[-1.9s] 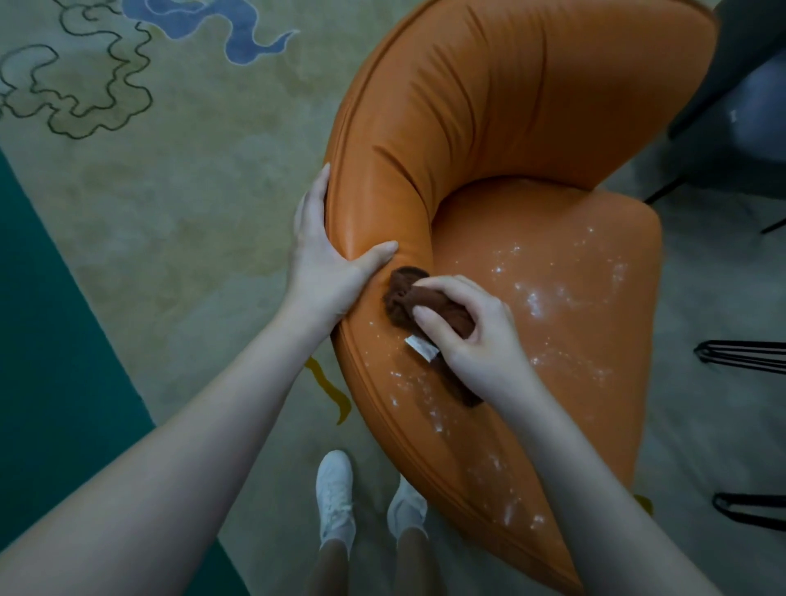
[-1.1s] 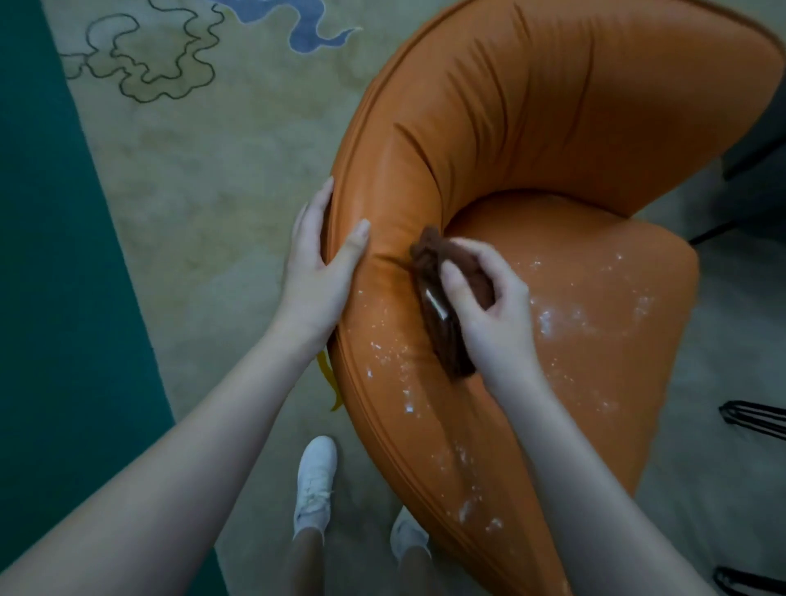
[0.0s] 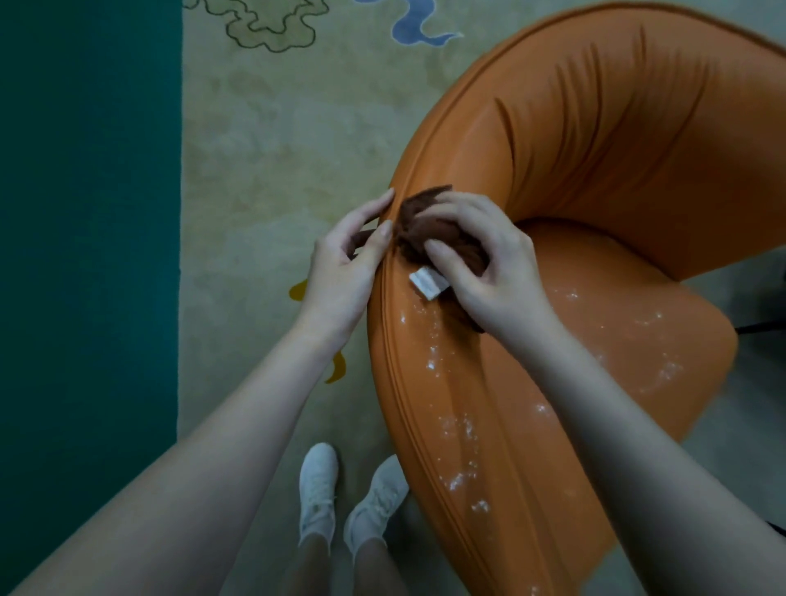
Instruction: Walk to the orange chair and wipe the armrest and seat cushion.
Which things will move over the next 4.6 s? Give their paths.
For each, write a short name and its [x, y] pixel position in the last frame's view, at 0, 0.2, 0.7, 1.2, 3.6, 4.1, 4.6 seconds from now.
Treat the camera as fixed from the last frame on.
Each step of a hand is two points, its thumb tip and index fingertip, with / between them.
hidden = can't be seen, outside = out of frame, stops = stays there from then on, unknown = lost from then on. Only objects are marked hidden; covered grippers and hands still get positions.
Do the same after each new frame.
brown cloth with white tag: [442, 243] [446, 282] [445, 287] [460, 296] hidden hidden [484, 344]
right hand: [431, 239]/[422, 222] [437, 278]/[425, 261] [431, 282]/[421, 265] [452, 289]/[443, 270] unknown

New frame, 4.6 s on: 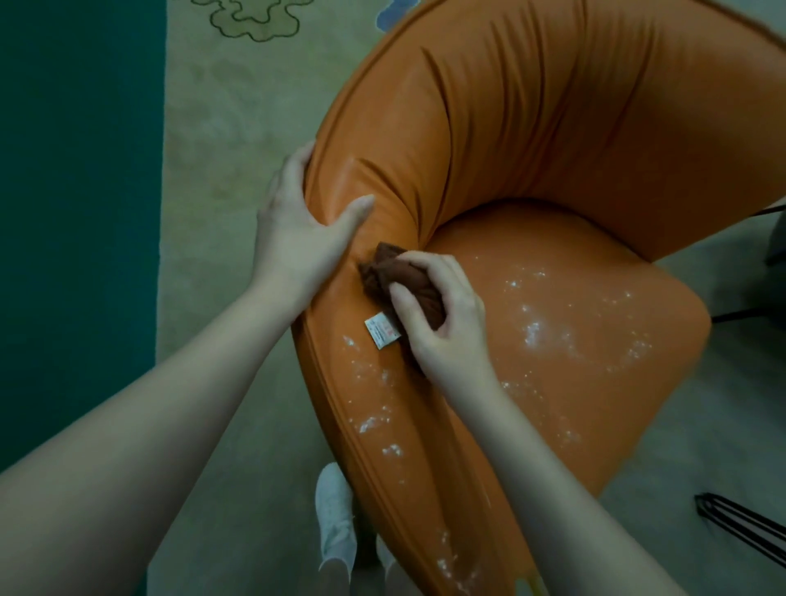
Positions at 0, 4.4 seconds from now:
brown cloth with white tag: [405, 292] [413, 428]
left hand: [367, 193]/[313, 143] [364, 284]/[287, 237]
right hand: [395, 285]/[391, 264] [408, 431]/[393, 405]

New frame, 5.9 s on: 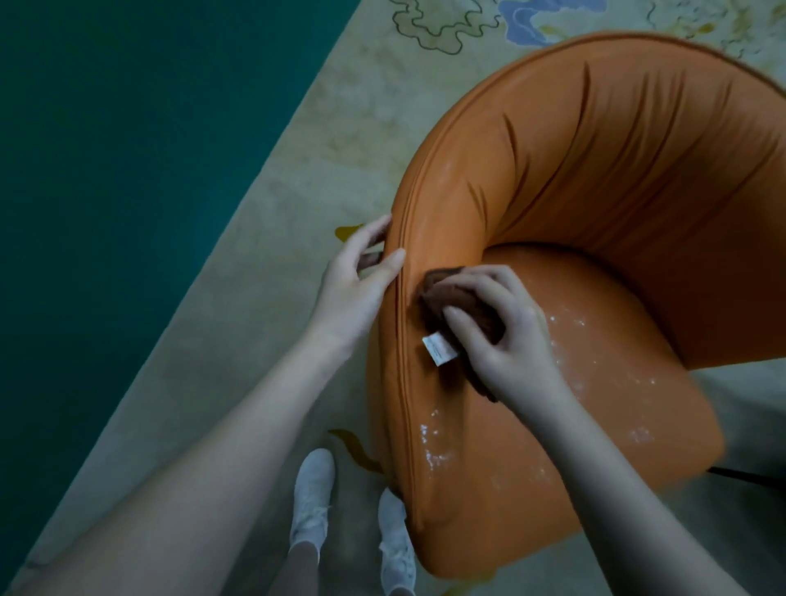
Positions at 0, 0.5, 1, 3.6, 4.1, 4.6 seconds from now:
brown cloth with white tag: [454, 313] [396, 273] [402, 290] hidden hidden [452, 374]
left hand: [400, 252]/[390, 217] [421, 373]/[383, 324] [422, 370]/[386, 330] unknown
right hand: [449, 306]/[439, 288] [399, 284]/[374, 269] [394, 303]/[368, 286] unknown

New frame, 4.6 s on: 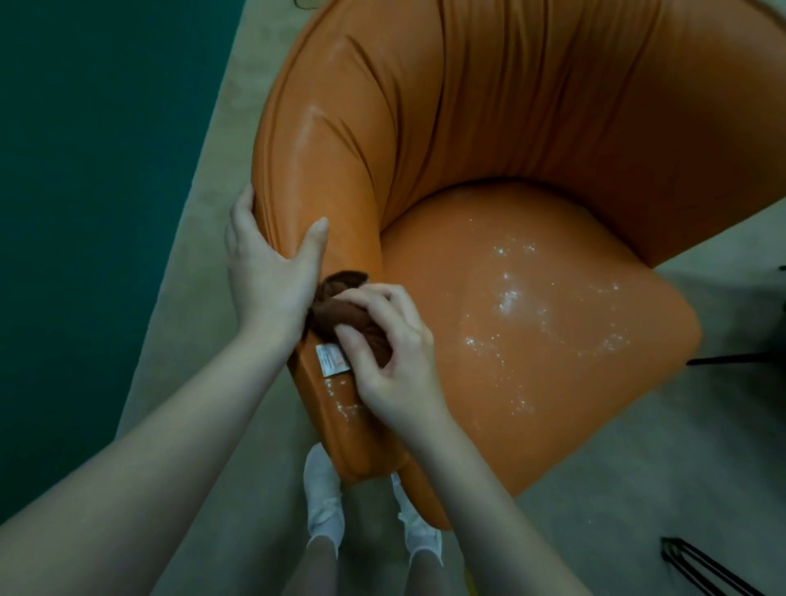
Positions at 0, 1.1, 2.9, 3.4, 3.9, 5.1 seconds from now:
brown cloth with white tag: [348, 320] [361, 386] hidden hidden [398, 432] [492, 460]
left hand: [314, 217]/[242, 182] [294, 297]/[263, 263] unknown
right hand: [343, 323]/[337, 299] [355, 388]/[334, 372] unknown

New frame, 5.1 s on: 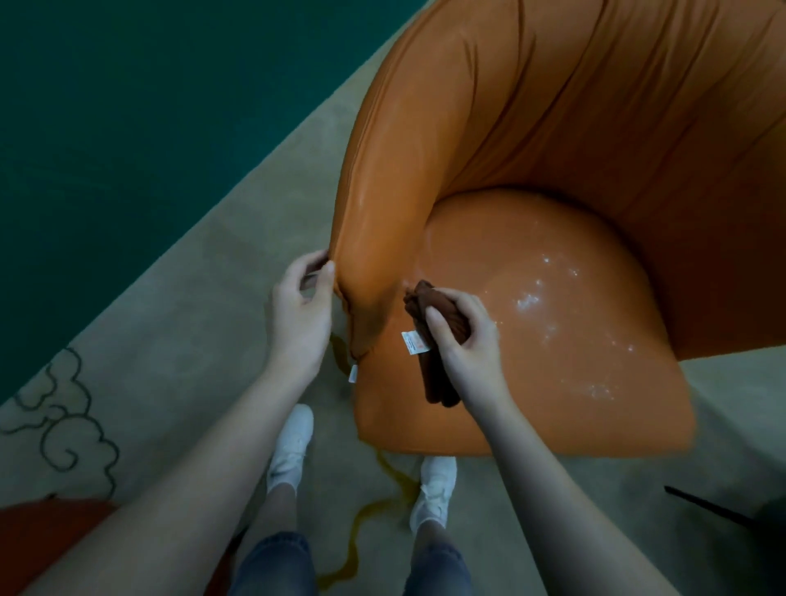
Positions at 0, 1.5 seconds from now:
brown cloth with white tag: [436, 338] [517, 378]
left hand: [326, 264]/[330, 253] [406, 437]/[401, 428]
right hand: [428, 311]/[423, 297] [494, 365]/[483, 355]

